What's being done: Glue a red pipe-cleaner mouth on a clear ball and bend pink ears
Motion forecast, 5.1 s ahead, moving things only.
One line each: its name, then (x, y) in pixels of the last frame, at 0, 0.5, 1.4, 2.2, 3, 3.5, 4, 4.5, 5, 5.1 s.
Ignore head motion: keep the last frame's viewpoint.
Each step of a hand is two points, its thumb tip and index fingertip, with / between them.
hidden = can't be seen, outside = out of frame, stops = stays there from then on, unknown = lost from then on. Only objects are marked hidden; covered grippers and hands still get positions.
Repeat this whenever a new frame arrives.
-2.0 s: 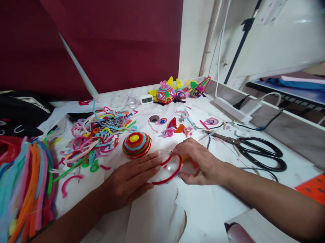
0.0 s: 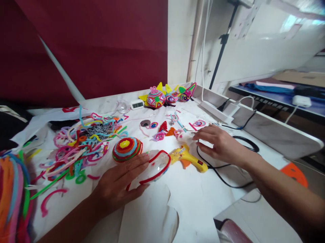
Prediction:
yellow hot glue gun: (186, 156) (184, 154) (218, 135) (197, 160) (197, 161) (196, 165) (198, 162) (199, 163) (199, 168) (199, 168)
right hand: (199, 145)/(193, 144) (193, 164)/(187, 151) (219, 153)/(215, 147) (193, 175)/(189, 174) (192, 176)/(192, 179) (190, 180)/(196, 186) (192, 178)/(195, 182) (192, 179)/(195, 184) (193, 185)/(191, 182) (193, 185)/(191, 181)

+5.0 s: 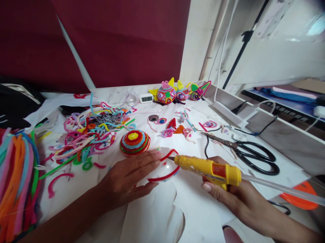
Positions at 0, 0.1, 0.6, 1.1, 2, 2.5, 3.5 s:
yellow hot glue gun: (212, 169) (212, 170) (213, 166) (220, 157) (202, 162) (217, 165) (217, 165)
right hand: (205, 187)/(201, 183) (205, 186)/(201, 182) (205, 182)/(206, 186) (213, 170)/(212, 183) (194, 172)/(189, 148) (176, 170)/(169, 153) (177, 169)/(168, 160)

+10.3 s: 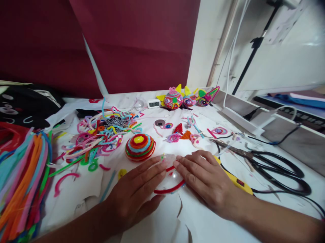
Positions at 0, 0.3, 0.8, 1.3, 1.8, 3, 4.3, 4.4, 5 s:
red pipe cleaner: (170, 169) (169, 169) (169, 169) (169, 169) (169, 169) (171, 166) (163, 173) stops
left hand: (159, 192)/(168, 176) (158, 191)/(166, 177) (158, 191)/(164, 177) (159, 190)/(166, 178) (160, 191)/(166, 178) (157, 189)/(164, 173) (157, 209)/(162, 182) (148, 212)/(160, 184) (145, 190)/(158, 184)
right hand: (188, 180)/(174, 166) (188, 179)/(175, 166) (188, 179)/(175, 166) (188, 180)/(175, 167) (188, 180)/(174, 167) (186, 178)/(180, 162) (182, 186)/(169, 174) (182, 187)/(170, 175) (184, 183)/(173, 172)

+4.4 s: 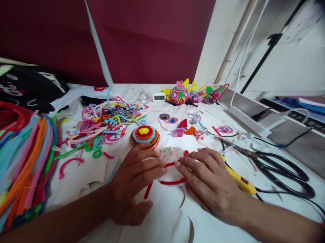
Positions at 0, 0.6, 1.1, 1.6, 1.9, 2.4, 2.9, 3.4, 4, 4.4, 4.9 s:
red pipe cleaner: (170, 164) (169, 162) (170, 162) (170, 162) (169, 161) (169, 164) (173, 162) (175, 162) (174, 179) (175, 179) (172, 161)
left hand: (155, 200)/(167, 174) (151, 179)/(164, 174) (155, 177)/(167, 177) (158, 178)/(165, 179) (158, 175)/(164, 177) (156, 179)/(165, 176) (168, 201)/(171, 166) (167, 182)/(172, 167) (170, 181)/(175, 166) (170, 180)/(178, 165) (164, 181)/(168, 173)

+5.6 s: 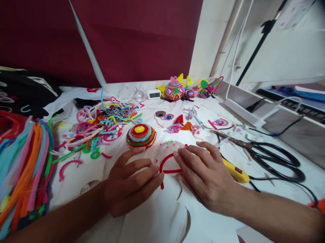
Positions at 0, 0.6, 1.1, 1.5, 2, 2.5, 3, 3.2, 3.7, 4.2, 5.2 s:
clear plastic ball half: (171, 159) (170, 158) (171, 157) (171, 157) (172, 157) (172, 154) (173, 151) (174, 149) (178, 146) (173, 141) (152, 131)
red pipe cleaner: (167, 157) (167, 157) (168, 155) (168, 155) (168, 156) (166, 152) (167, 147) (168, 146) (172, 142) (173, 153) (153, 131)
left hand: (151, 178)/(164, 181) (158, 179)/(166, 181) (157, 176)/(166, 177) (154, 176)/(165, 175) (156, 178)/(166, 178) (145, 170)/(157, 168) (174, 184)/(179, 174) (180, 172)/(181, 165) (183, 150)/(179, 150) (176, 135)/(173, 134) (134, 126)/(142, 117)
right hand: (183, 171)/(175, 158) (183, 171)/(175, 158) (183, 170)/(175, 157) (183, 169)/(175, 157) (183, 170)/(174, 159) (181, 166)/(175, 151) (181, 162)/(178, 146) (182, 159)/(178, 145) (181, 159)/(178, 148) (179, 161)/(174, 137) (188, 133)/(178, 128)

